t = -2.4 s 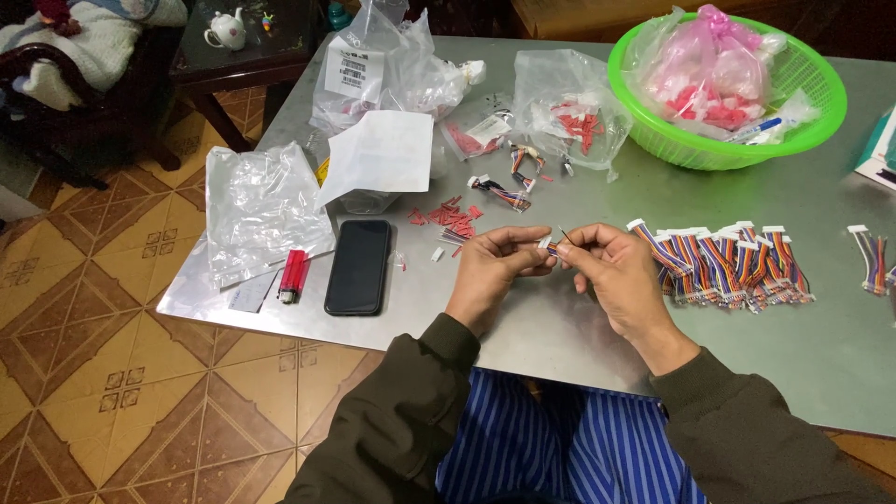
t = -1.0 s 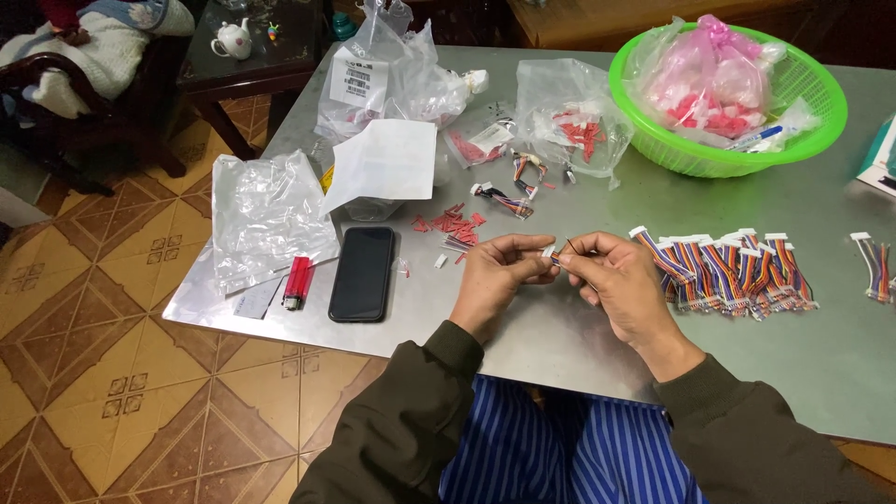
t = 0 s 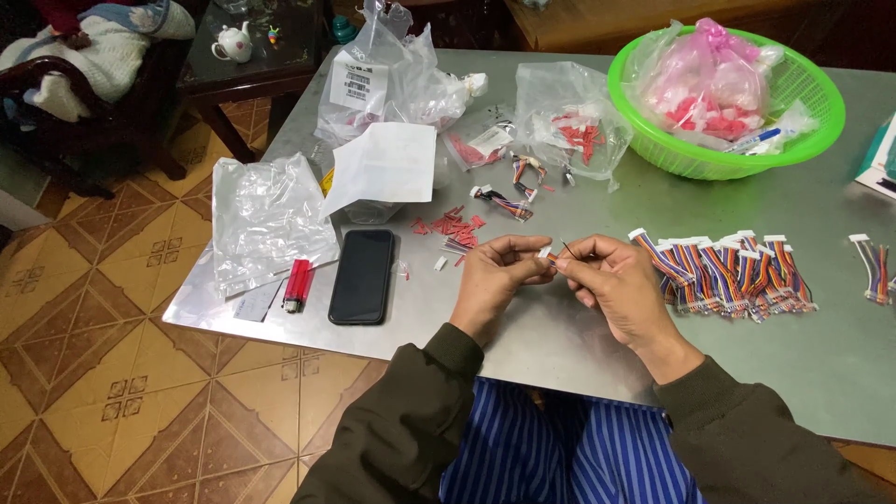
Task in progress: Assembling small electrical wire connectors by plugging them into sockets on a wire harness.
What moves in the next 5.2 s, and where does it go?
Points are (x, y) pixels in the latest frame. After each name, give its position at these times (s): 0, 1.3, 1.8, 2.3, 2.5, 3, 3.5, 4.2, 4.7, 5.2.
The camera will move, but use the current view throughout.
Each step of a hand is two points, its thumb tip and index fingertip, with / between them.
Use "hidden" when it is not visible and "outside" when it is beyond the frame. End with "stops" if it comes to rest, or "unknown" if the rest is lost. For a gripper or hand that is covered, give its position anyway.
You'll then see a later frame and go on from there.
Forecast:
left hand: (551, 262)/(545, 240) (546, 257)/(537, 239) (545, 255)/(532, 238) (545, 254)/(531, 237) (546, 256)/(532, 238) (548, 259)/(533, 238) (550, 260)/(534, 236) (550, 259)/(535, 239) (542, 257)/(538, 239) (532, 255)/(539, 238)
right hand: (558, 270)/(560, 263) (556, 256)/(561, 254) (558, 251)/(559, 249) (554, 253)/(559, 248) (555, 259)/(558, 256) stops

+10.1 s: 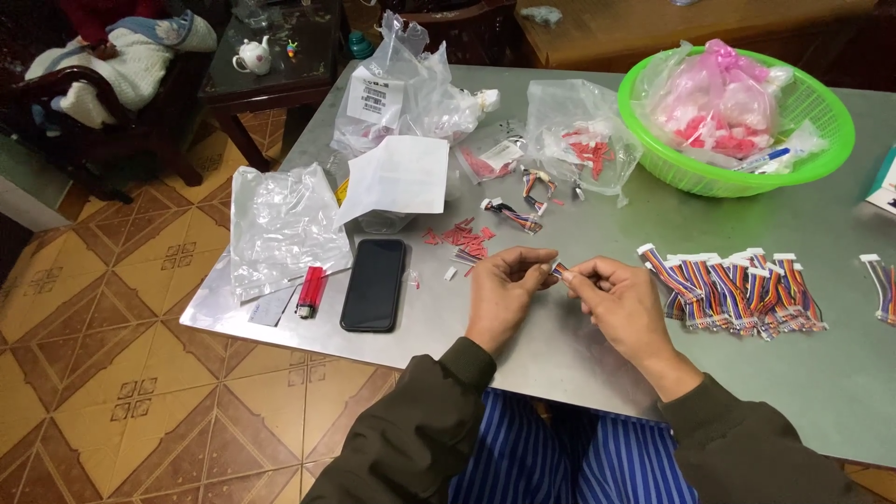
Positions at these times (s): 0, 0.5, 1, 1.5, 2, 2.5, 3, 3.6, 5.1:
multicolored wire harness with white connector: (564, 273) (562, 276) (558, 277) (559, 276) (570, 276) (597, 264) (685, 268) hidden (690, 273)
multicolored wire bundle: (466, 258) (466, 258) (466, 258) (466, 258) (466, 258) (466, 258) (466, 258) (466, 258) (583, 251)
left hand: (549, 265)/(555, 251) (551, 256)/(555, 262) (552, 250)/(557, 260) (553, 250)/(558, 262) (554, 256)/(556, 261) (530, 251)/(531, 241) (572, 295)/(568, 296) (469, 241)/(483, 225) (566, 286)/(557, 256)
right hand: (570, 277)/(564, 276) (564, 275)/(563, 270) (570, 278)/(569, 275) (565, 277)/(564, 282) (561, 278)/(561, 283) (600, 260)/(601, 259) (673, 259)/(685, 269) (605, 269)/(604, 263) (571, 278)/(576, 276)

